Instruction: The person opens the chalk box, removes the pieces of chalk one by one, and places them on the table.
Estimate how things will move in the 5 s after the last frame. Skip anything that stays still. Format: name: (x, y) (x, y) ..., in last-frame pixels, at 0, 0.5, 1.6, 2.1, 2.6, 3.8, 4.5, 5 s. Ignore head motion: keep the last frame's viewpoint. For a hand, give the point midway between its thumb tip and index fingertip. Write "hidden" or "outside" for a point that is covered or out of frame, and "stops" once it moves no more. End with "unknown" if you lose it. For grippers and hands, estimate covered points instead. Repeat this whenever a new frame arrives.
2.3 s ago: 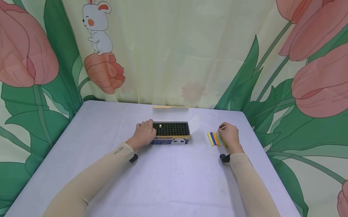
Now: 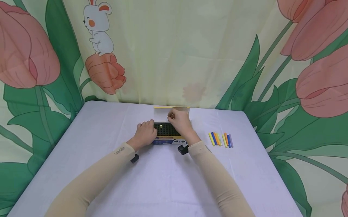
yellow chalk stick: (161, 127) (161, 127) (161, 126) (161, 125) (161, 123) (176, 113) (200, 115) (212, 120)
right hand: (169, 117) (163, 127) (162, 126) (162, 125) (162, 121) (177, 108) (199, 107) (211, 114)

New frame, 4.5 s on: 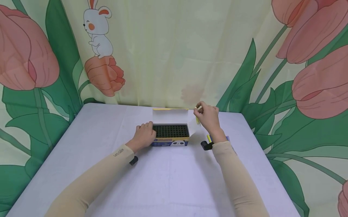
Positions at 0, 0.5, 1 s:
yellow chalk stick: (198, 116) (210, 121) (220, 135)
right hand: (197, 109) (209, 115) (219, 127)

